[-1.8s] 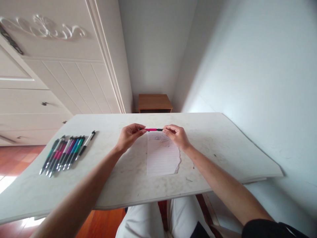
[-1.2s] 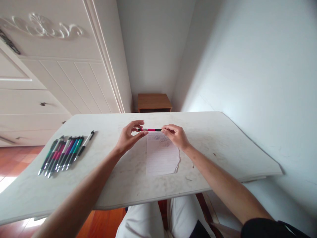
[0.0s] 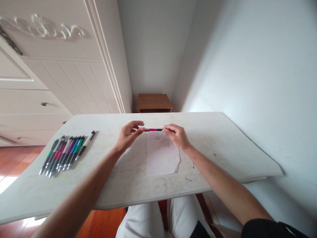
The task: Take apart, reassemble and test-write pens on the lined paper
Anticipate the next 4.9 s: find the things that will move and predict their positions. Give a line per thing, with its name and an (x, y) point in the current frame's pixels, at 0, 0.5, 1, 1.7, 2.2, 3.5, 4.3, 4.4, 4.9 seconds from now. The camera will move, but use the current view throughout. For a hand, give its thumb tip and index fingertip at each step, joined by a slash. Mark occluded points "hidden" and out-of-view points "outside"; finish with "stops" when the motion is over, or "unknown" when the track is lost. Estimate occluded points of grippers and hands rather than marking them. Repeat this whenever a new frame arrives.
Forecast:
left hand: (145, 128)/(143, 125) (147, 130)/(145, 126) (146, 129)/(146, 129) (146, 130)/(145, 125) (145, 127)/(145, 130) (146, 129)/(146, 129) (146, 130)/(148, 129) (146, 131)/(147, 128) (146, 131)/(147, 126)

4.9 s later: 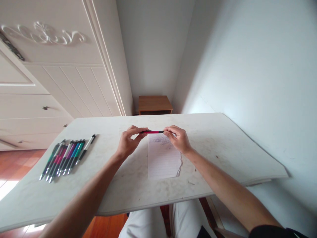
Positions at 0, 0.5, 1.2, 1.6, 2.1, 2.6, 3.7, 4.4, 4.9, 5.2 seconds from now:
pink pen with black grip: (154, 132) (154, 132) (153, 129) (149, 127) (148, 128) (149, 129) (151, 131) (153, 132) stops
left hand: (147, 133)/(148, 129) (148, 133)/(148, 131) (145, 130)/(145, 128) (141, 127)/(142, 128) (142, 128)/(142, 132) (140, 127)/(141, 135) (144, 129)/(143, 138) (147, 133)/(147, 131) (144, 130)/(146, 131) (148, 135)/(145, 128)
right hand: (164, 131)/(163, 134) (164, 131)/(163, 133) (172, 123)/(170, 123) (171, 130)/(172, 128) (170, 128)/(168, 129) (169, 131)/(168, 132) (164, 133)/(164, 132) (164, 133)/(164, 135) (166, 131)/(165, 133) (167, 129)/(167, 134)

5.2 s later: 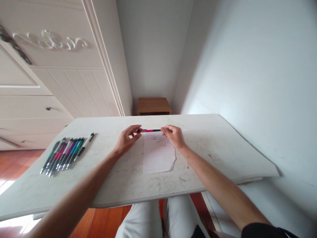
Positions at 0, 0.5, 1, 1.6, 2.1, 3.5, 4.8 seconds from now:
pink pen with black grip: (150, 131) (151, 130) (151, 130) (151, 130) (150, 130) (153, 139) (158, 132)
left hand: (143, 134)/(141, 127) (143, 133)/(143, 131) (142, 131)/(143, 134) (142, 132)/(142, 129) (142, 132)/(140, 126) (146, 131)/(147, 129) (148, 134)/(148, 132)
right hand: (161, 128)/(162, 134) (164, 125)/(165, 133) (163, 125)/(165, 133) (164, 125)/(165, 134) (164, 123)/(162, 132) (152, 139)/(153, 122) (158, 130)/(161, 118)

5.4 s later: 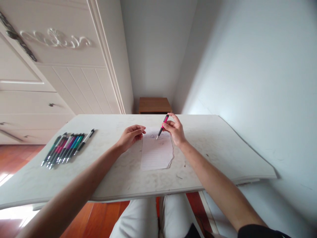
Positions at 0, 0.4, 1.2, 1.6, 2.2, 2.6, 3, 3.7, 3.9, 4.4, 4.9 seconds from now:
pink pen with black grip: (162, 126) (162, 127) (168, 126) (160, 131) (159, 137) (158, 137) (160, 136) (161, 135) (161, 135) (161, 135) (163, 133)
torn sheet of lined paper: (157, 150) (157, 150) (161, 153) (162, 154) (161, 152) stops
left hand: (145, 130)/(144, 130) (144, 129)/(144, 129) (148, 139)/(150, 137) stops
right hand: (163, 124)/(167, 114) (162, 124)/(167, 113) (167, 121)/(171, 127) (159, 128)/(156, 132) (153, 140)/(154, 141) (153, 140)/(154, 142) (155, 138)/(155, 140) (156, 139)/(156, 140) (155, 139)/(155, 141) (156, 138)/(156, 140) (157, 137)/(158, 138)

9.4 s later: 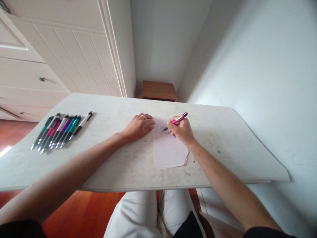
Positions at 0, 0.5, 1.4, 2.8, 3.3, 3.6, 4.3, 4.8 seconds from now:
right hand: (168, 125)/(169, 127) (169, 125)/(170, 128) (170, 125)/(171, 129) (170, 125)/(171, 129) (170, 126)/(171, 129) (171, 122)/(172, 126) (172, 114)/(173, 116) (168, 117)/(177, 108)

